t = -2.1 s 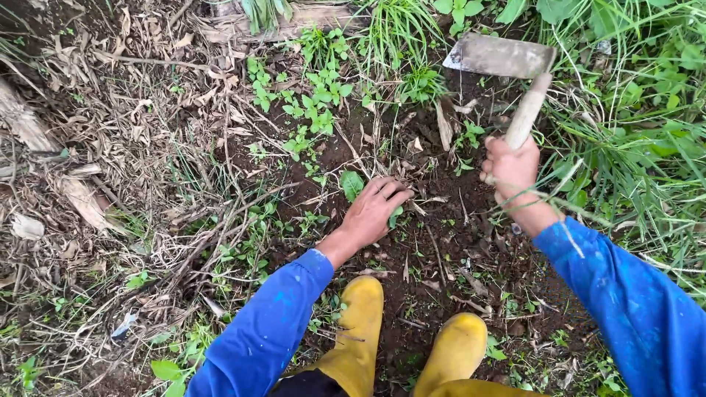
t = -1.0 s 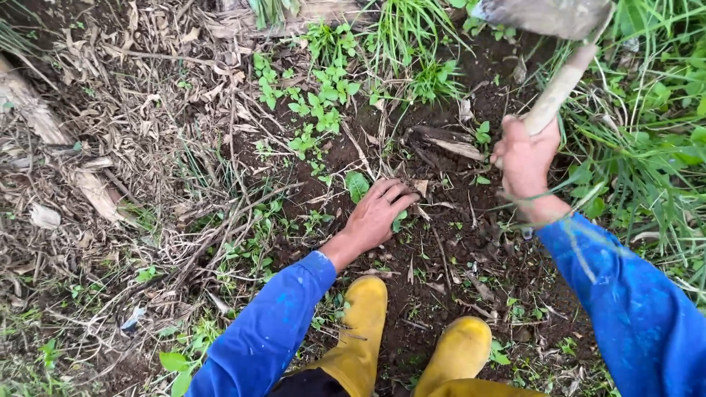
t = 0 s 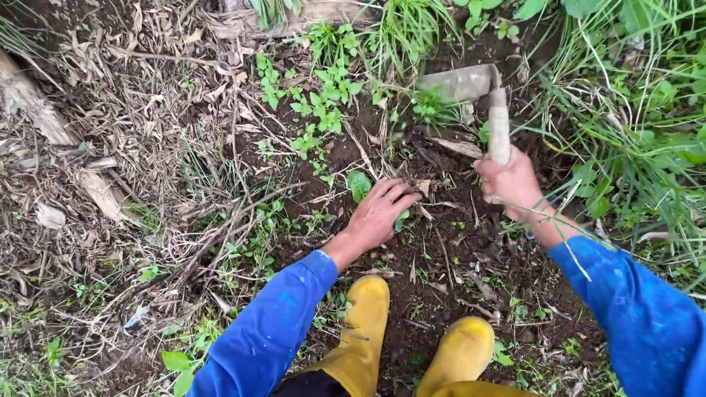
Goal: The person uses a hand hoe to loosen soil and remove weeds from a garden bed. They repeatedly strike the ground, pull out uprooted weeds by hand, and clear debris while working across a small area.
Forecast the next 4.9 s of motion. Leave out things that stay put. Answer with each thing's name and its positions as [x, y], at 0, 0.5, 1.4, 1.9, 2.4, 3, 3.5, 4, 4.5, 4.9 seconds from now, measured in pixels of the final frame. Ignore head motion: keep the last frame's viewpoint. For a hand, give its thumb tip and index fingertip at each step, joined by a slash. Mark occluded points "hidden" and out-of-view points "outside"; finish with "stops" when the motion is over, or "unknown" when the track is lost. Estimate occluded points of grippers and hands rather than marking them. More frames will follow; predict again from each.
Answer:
hand hoe with wooden handle: [498, 101] [508, 86] [468, 80] [486, 133] [553, 140] [607, 147] [600, 149] [552, 161] [507, 141] [447, 178]
small green grass tuft: [435, 107] [440, 107] [440, 107] [451, 116] [479, 139] [484, 179] [425, 146] [431, 205] [416, 215] [385, 213]
pale strip of dry bark: [458, 147] [458, 147] [458, 147] [451, 167] hidden hidden hidden hidden hidden hidden
left hand: [387, 221]/[416, 199] [388, 224]/[414, 200] [385, 221]/[414, 201] [388, 217]/[416, 200] [431, 184]/[465, 147] [459, 202]/[470, 167] [420, 194]/[414, 116] [409, 236]/[410, 208] [380, 250]/[396, 206] [361, 241]/[366, 200]
right hand: [478, 163]/[482, 159] [480, 150]/[486, 144] [452, 149]/[455, 138] [480, 197]/[484, 190] [513, 200]/[518, 199] [542, 198]/[554, 199] [541, 201]/[553, 199] [508, 216]/[512, 215] [477, 203]/[480, 205] [442, 236]/[448, 235]

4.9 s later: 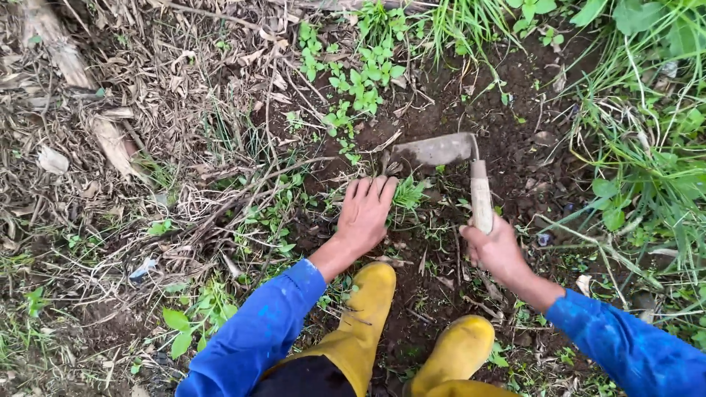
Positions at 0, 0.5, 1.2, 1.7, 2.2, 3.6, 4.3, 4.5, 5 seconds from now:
hand hoe with wooden handle: [478, 170] [469, 170] [459, 144] [430, 142] [446, 131] [420, 150] [419, 146] [402, 158] [412, 162]
left hand: [379, 224]/[392, 183] [379, 231]/[389, 189] [378, 234]/[387, 191] [372, 226]/[358, 187] [374, 222]/[360, 191] stops
right hand: [465, 226]/[471, 226] [461, 222]/[463, 223] [443, 199]/[447, 198] [417, 196]/[422, 193] [419, 184]/[423, 180] [396, 204]/[401, 199] [389, 199]/[397, 192] [384, 210]/[390, 207] [391, 219]/[399, 219]

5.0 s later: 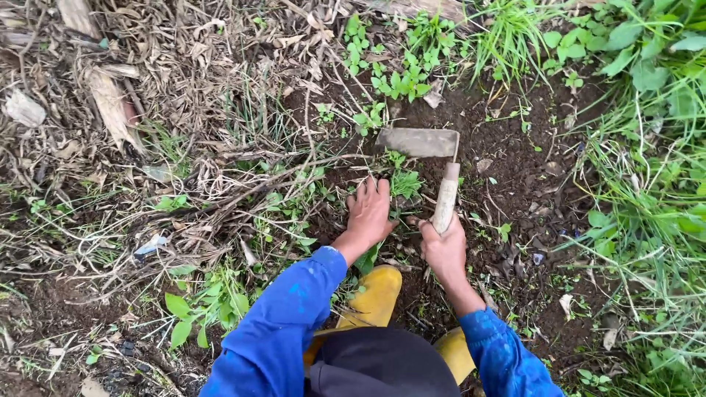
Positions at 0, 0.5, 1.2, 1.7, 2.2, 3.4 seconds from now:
hand hoe with wooden handle: [451, 172] [507, 185] [517, 220] [559, 231] [478, 233] [466, 200]
small green grass tuft: [406, 184] [406, 184] [431, 201] [471, 212] [439, 214] hidden
broad green leaf: [367, 259] hidden hidden hidden [379, 276] [337, 260]
left hand: [394, 224]/[386, 195] [385, 238]/[403, 194] [398, 228]/[413, 187] [427, 218]/[466, 194] [404, 227]/[423, 214] [365, 133]/[367, 124]
right hand: [423, 224]/[430, 225] [461, 231]/[464, 230] [468, 255]/[472, 253] [500, 248]/[507, 248] [434, 268]/[440, 267] [425, 241]/[430, 239]

